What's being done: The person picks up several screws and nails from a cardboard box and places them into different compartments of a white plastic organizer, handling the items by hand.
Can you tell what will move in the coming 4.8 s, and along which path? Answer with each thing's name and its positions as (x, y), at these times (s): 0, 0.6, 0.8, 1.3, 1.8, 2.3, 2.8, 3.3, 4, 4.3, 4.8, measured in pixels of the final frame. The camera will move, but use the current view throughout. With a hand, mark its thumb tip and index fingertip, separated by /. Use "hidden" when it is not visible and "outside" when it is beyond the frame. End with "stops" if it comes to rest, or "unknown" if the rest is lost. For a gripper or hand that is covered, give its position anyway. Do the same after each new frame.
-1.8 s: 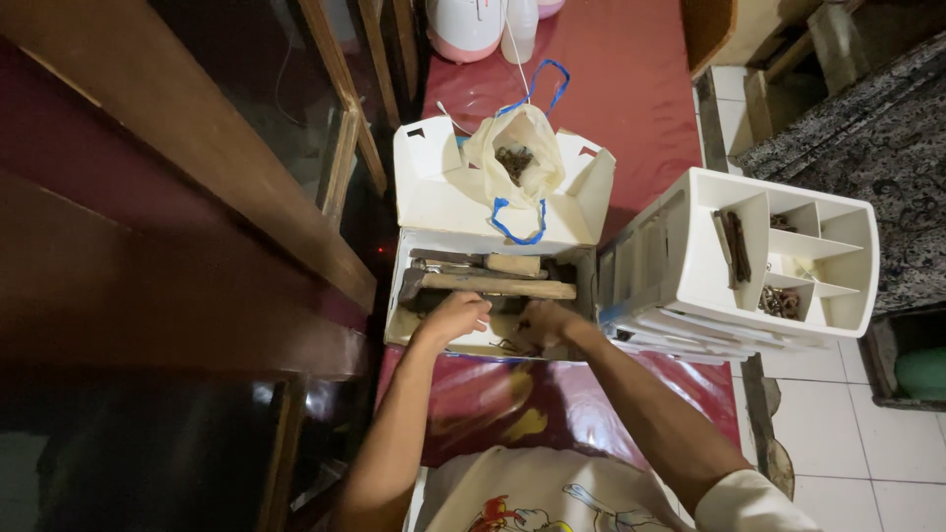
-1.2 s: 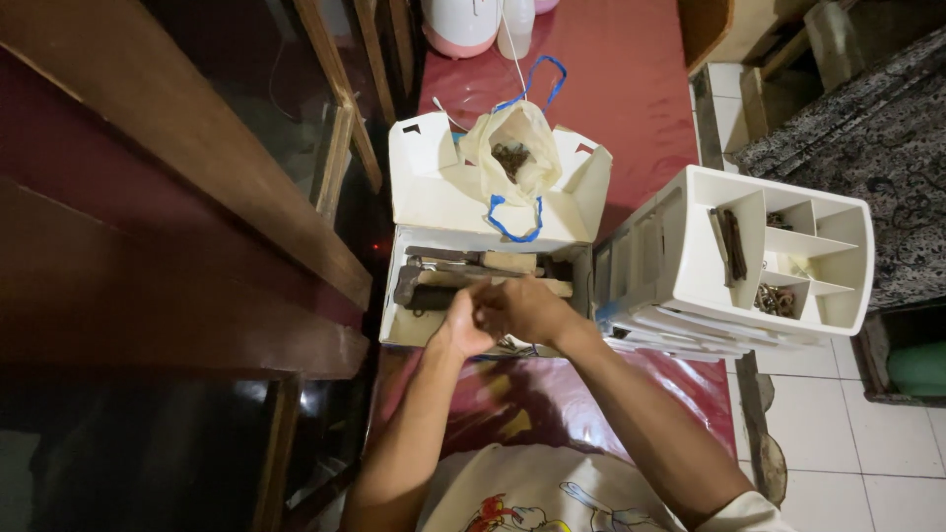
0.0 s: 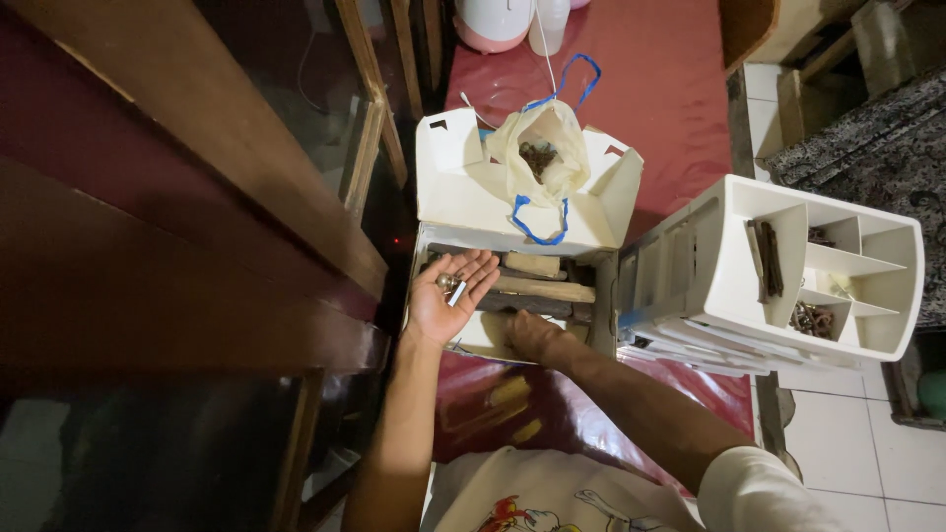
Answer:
handful of screws and nails: (451, 285) (468, 299) (496, 305) (464, 290) (460, 286) (461, 289) (496, 300) (476, 298) stops
left hand: (446, 253)/(475, 252) (466, 270)/(495, 267) (493, 272)/(505, 276) (458, 259)/(482, 254) (455, 258)/(480, 254) (458, 259)/(483, 257) (492, 268)/(508, 271) (472, 266)/(499, 265) stops
right hand: (516, 336)/(516, 323) (532, 303)/(534, 299) (509, 305)/(503, 287) (532, 337)/(537, 333) (529, 339)/(532, 330) (538, 342)/(534, 335) (517, 292)/(509, 273) (563, 355)/(568, 348) (561, 347)/(563, 341) stops

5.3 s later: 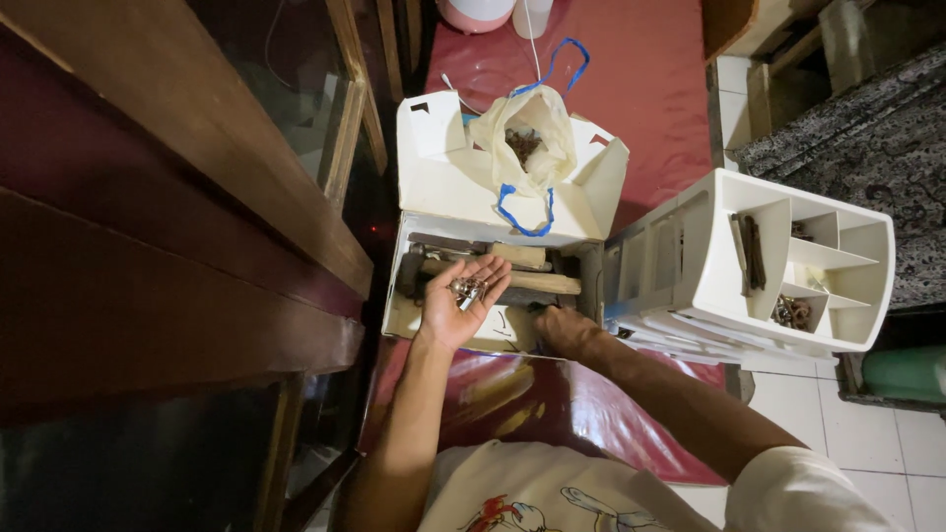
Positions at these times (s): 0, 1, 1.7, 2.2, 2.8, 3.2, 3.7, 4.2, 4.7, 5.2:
handful of screws and nails: (467, 291) (475, 300) (443, 279) (438, 279) (477, 295) (436, 282) (439, 277) (439, 278) (448, 283) (531, 289)
left hand: (461, 258)/(490, 258) (471, 265)/(491, 266) (436, 253)/(459, 249) (432, 254)/(455, 247) (473, 267)/(485, 267) (428, 252)/(449, 244) (429, 251)/(453, 244) (429, 251)/(453, 245) (439, 253)/(463, 250) (524, 255)/(564, 251)
right hand: (546, 335)/(549, 326) (501, 290)/(500, 275) (513, 330)/(515, 328) (510, 331)/(515, 324) (504, 294)/(499, 282) (511, 318)/(519, 317) (515, 331)/(517, 326) (515, 324)/(514, 319) (507, 319)/(511, 314) (564, 297)/(560, 274)

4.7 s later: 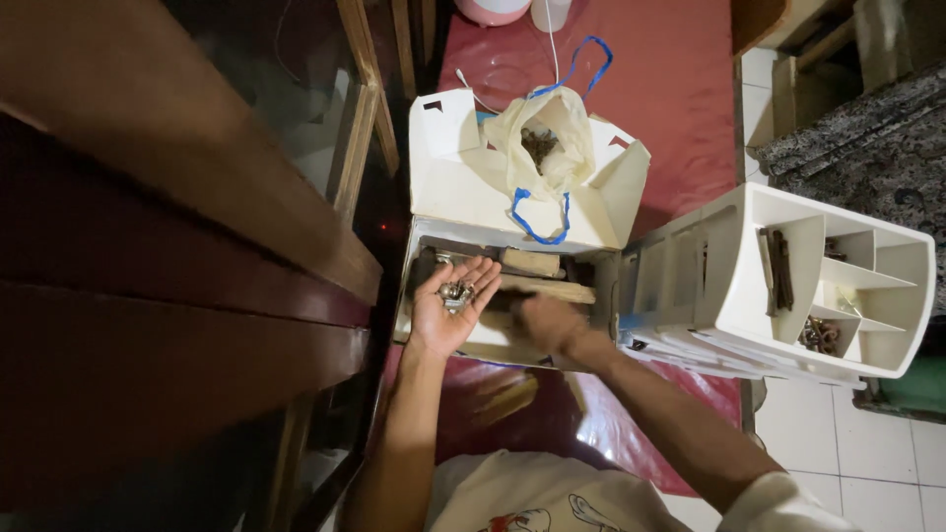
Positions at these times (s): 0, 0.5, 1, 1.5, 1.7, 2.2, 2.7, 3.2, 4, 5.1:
handful of screws and nails: (457, 294) (544, 308) (594, 338) (629, 344) (639, 352) (640, 343) (647, 349) (646, 351) (645, 356) (637, 339)
left hand: (449, 262)/(474, 260) (538, 272)/(581, 270) (591, 291)/(638, 293) (637, 305)/(687, 317) (641, 306)/(687, 318) (637, 298)/(683, 304) (646, 299)/(703, 301) (647, 305)/(697, 313) (644, 310)/(697, 320) (631, 291)/(691, 286)
right hand: (517, 331)/(521, 325) (580, 325)/(576, 299) (629, 378)/(630, 353) (668, 398)/(670, 365) (690, 381)/(688, 352) (941, 275)/outside (701, 382)/(687, 341) (706, 384)/(707, 359) (720, 387)/(717, 362) (687, 392)/(678, 354)

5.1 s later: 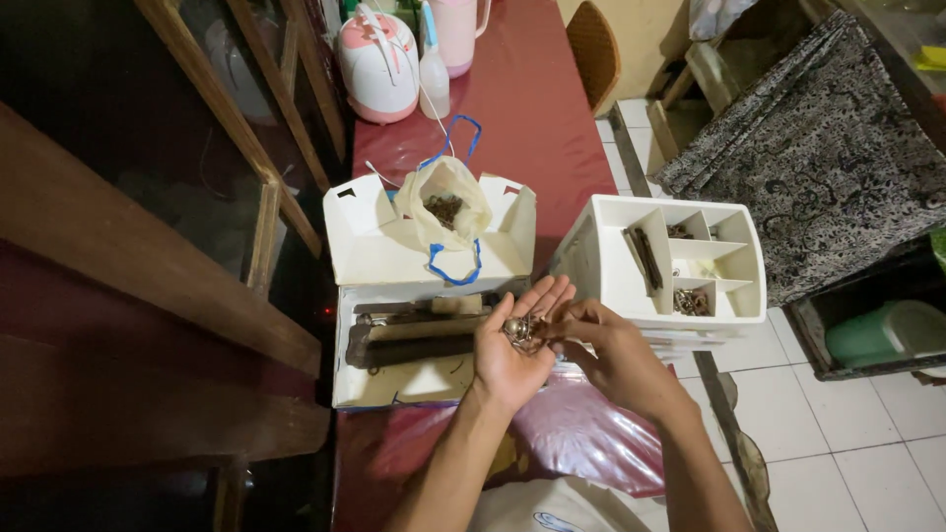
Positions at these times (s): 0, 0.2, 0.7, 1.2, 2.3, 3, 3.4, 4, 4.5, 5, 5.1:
handful of screws and nails: (523, 331) (511, 333) (472, 338) (475, 330) (501, 335) (499, 332) (487, 337) (460, 333) (482, 333) (517, 343) (519, 343)
left hand: (508, 293)/(551, 278) (499, 295)/(541, 280) (451, 303)/(489, 282) (448, 297)/(490, 267) (481, 297)/(523, 269) (483, 294)/(526, 271) (469, 300)/(512, 276) (437, 298)/(478, 268) (462, 295)/(512, 269) (498, 301)/(546, 288) (499, 303)/(548, 285)
right hand: (562, 360)/(545, 330) (553, 346)/(549, 331) (475, 197)/(484, 178) (509, 341)/(509, 317) (542, 339)/(538, 327) (634, 255)/(633, 242) (514, 356)/(510, 343) (464, 189)/(470, 174) (495, 348)/(467, 321) (579, 299)/(568, 280) (651, 265)/(653, 250)

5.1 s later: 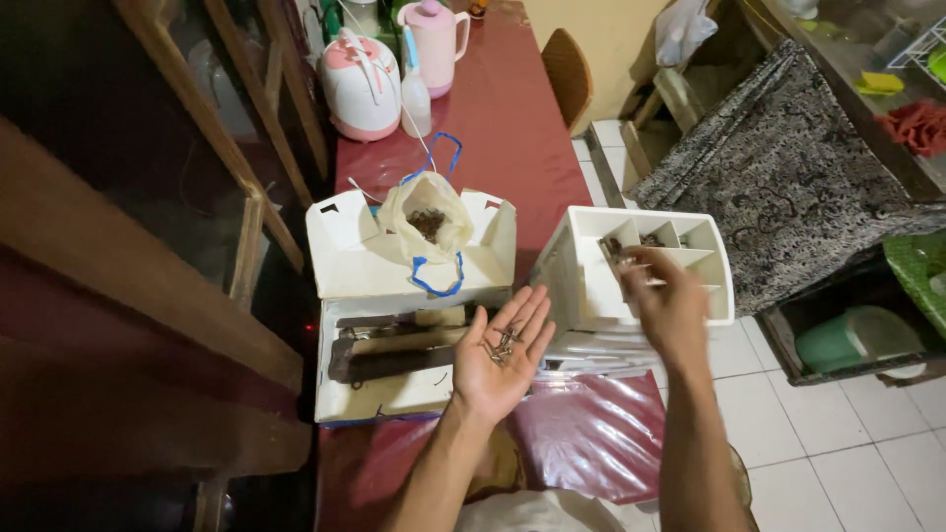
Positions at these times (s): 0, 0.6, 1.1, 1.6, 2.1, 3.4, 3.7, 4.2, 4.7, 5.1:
handful of screws and nails: (501, 346) (510, 341) (505, 344) (505, 354) (503, 351) (471, 352) (456, 349) (470, 348) (478, 355) (481, 356)
left hand: (481, 307)/(528, 289) (485, 297)/(538, 276) (476, 297)/(529, 276) (482, 298)/(534, 279) (481, 304)/(531, 283) (448, 298)/(493, 274) (425, 301)/(474, 274) (425, 298)/(488, 267) (437, 297)/(507, 274) (440, 296)/(509, 272)
right hand: (624, 268)/(626, 254) (634, 273)/(636, 258) (526, 344)/(526, 325) (537, 333)/(542, 321) (674, 231)/(675, 235) (516, 258)/(517, 253) (463, 215)/(469, 194) (492, 351)/(482, 329) (511, 329)/(509, 314) (518, 322)/(508, 306)

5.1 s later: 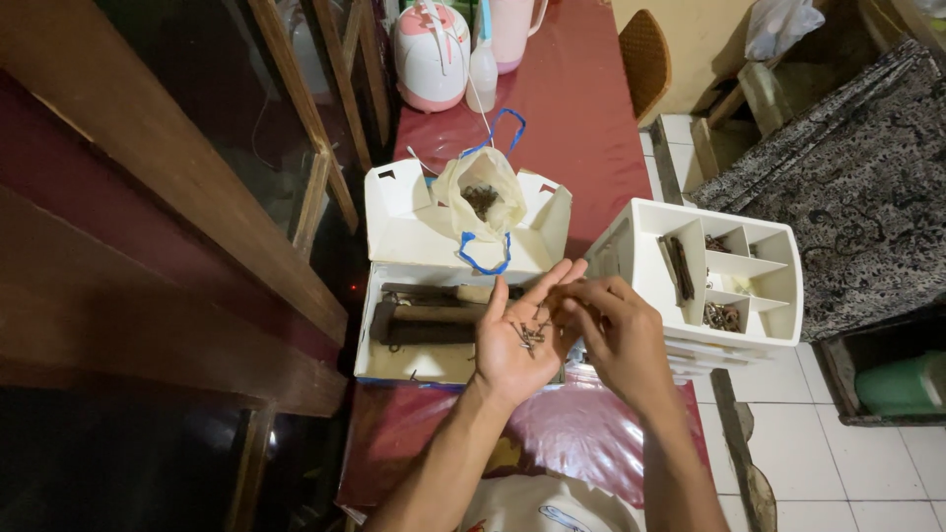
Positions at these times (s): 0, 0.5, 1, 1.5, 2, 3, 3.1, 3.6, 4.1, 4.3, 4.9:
handful of screws and nails: (529, 337) (528, 339) (488, 332) (504, 322) (491, 331) hidden hidden hidden (546, 341) (549, 339) (539, 329)
left hand: (495, 272)/(570, 257) (495, 283)/(561, 268) (443, 281)/(509, 253) (455, 268)/(527, 241) (443, 275)/(508, 244) (484, 277)/(555, 257) (486, 278)/(556, 258) (503, 284)/(570, 273) (511, 283)/(577, 273) (512, 280)/(583, 272) (492, 269)/(566, 253)
right hand: (571, 309)/(563, 291) (553, 312)/(554, 296) (517, 179)/(522, 164) (542, 322)/(533, 303) (510, 187)/(516, 172) (523, 334)/(519, 314) (524, 337)/(517, 311) (542, 336)/(530, 323) (692, 252)/(692, 240) (744, 228)/(749, 218) (576, 324)/(585, 300)

